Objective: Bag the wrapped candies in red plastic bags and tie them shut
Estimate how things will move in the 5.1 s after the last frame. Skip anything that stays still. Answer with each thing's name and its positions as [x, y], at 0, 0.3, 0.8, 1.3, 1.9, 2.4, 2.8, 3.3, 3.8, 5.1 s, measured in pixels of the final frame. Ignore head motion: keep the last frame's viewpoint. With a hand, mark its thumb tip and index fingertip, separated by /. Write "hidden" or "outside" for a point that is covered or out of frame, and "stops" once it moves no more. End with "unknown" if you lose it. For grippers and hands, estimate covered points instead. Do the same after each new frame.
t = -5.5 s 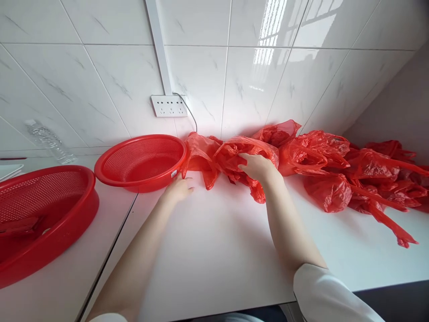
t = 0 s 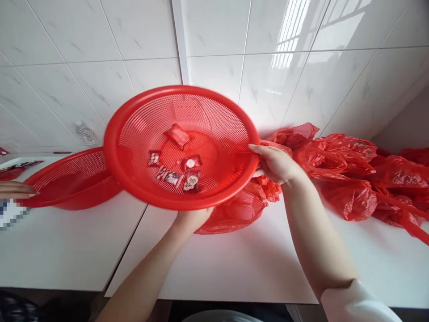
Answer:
red plastic colander basket: [182, 148] [224, 133] [216, 144] [226, 133] [238, 122] [242, 116] [227, 120] [201, 130] [198, 130] [159, 164]
red plastic bag: [231, 213] [220, 211] [207, 211] [208, 213] [209, 207] [213, 190] [204, 198] hidden hidden hidden
bunch of wrapped candies: [178, 167] [210, 152] [211, 170] [214, 164] [218, 158] [217, 151] [210, 154] [210, 159] [201, 176] [203, 202]
left hand: [217, 202]/[216, 201] [191, 205]/[188, 199] [172, 181]/[173, 179] [170, 180]/[170, 179] [226, 224]/[236, 210] [209, 187]/[197, 187] [179, 173]/[175, 169] unknown
right hand: [248, 147]/[241, 152] [269, 138]/[261, 144] [259, 147]/[253, 152] unknown

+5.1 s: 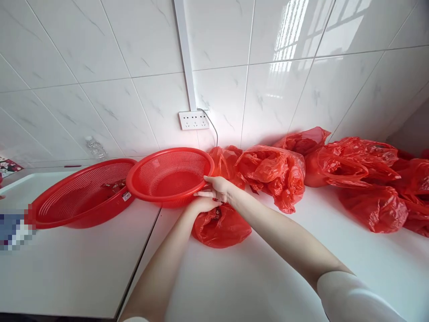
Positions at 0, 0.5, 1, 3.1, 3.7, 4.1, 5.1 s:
red plastic colander basket: [82, 193] [82, 193] [82, 193] [177, 173] [180, 169] stops
red plastic colander basket: [170, 176] [175, 173] [175, 173] [27, 265] [71, 218] stops
red plastic bag: hidden [220, 226] [220, 221] [234, 217] [234, 217] [234, 217] [245, 199]
bunch of wrapped candies: [216, 215] [217, 204] [209, 216] hidden hidden hidden hidden
bunch of wrapped candies: [113, 186] [113, 186] [113, 186] [179, 180] [193, 175] stops
right hand: [204, 178]/[199, 182] [231, 192]/[230, 191] [256, 201]/[245, 201] [89, 268]/[93, 256] [131, 240]/[132, 224] [259, 185]/[269, 179] [249, 170]/[243, 172]

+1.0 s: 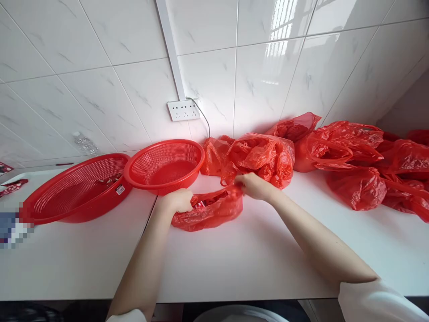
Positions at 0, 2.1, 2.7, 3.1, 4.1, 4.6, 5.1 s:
red plastic colander basket: [77, 189] [165, 165] [168, 160] stops
red plastic colander basket: [165, 165] [18, 260] [65, 210] stops
red plastic bag: [209, 208] [220, 204] [220, 204] [220, 204] [219, 184] [210, 181] [216, 202]
bunch of wrapped candies: [107, 181] [164, 171] [174, 165] stops
left hand: [195, 210]/[190, 208] [170, 185]/[137, 173] unknown
right hand: [245, 188]/[235, 188] [85, 258]/[88, 247] [121, 230]/[121, 216] [245, 172]/[256, 166] [230, 157]/[224, 160] [231, 161]/[228, 161] [228, 158]/[214, 153]

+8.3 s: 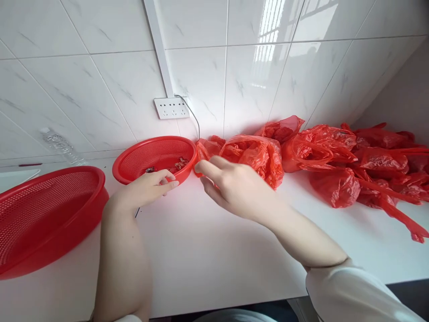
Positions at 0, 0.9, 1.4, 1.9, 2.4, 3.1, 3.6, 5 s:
red plastic colander basket: [155, 159] [155, 159] [155, 159] [155, 159] [155, 159] [155, 159] [167, 150] [182, 143]
red plastic bag: [208, 152] [219, 184] [216, 202] [205, 202] [205, 205] [195, 210] [199, 208] [193, 205]
bunch of wrapped candies: [173, 166] [173, 166] [173, 166] [173, 166] [173, 166] [173, 166] [173, 160] [194, 190]
left hand: [178, 180]/[172, 184] [206, 198]/[206, 202] [207, 205]/[205, 204] [183, 213]/[185, 199] [186, 215]/[188, 204] [178, 185]/[177, 184] [176, 183]/[187, 182] [168, 186]/[162, 191]
right hand: [205, 183]/[200, 174] [259, 160]/[248, 165] [221, 194]/[215, 200] [228, 204]/[217, 198] [224, 208]/[210, 199] [202, 196]/[198, 193] [209, 160]/[204, 165] [240, 157]/[235, 148]

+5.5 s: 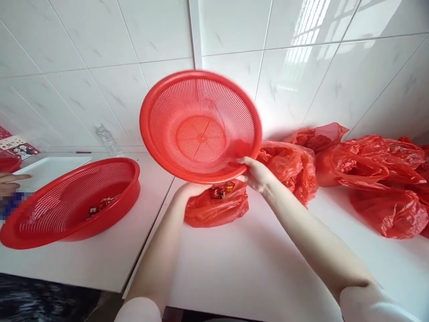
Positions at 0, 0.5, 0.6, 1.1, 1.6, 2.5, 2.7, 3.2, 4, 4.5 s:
red plastic colander basket: [200, 127] [186, 146] [192, 135] [188, 118] [41, 203] [81, 205] stops
red plastic colander basket: [74, 202] [74, 202] [74, 202] [105, 192] [140, 179] [193, 159] stops
red plastic bag: [217, 207] [221, 210] [221, 210] [221, 210] [221, 210] [221, 210] [221, 210] [227, 198] [242, 205] [222, 207]
bunch of wrapped candies: [222, 190] [222, 190] [222, 190] [222, 190] [222, 190] [222, 190] [222, 190] [233, 188] hidden hidden
right hand: [237, 163]/[236, 160] [219, 168]/[219, 164] [229, 162]/[225, 159] [236, 156]/[226, 156] [138, 193]/[127, 192] [123, 225]/[120, 221] [218, 173]/[217, 175] [257, 155]/[253, 155] [246, 174]/[236, 164] [250, 193]/[248, 199]

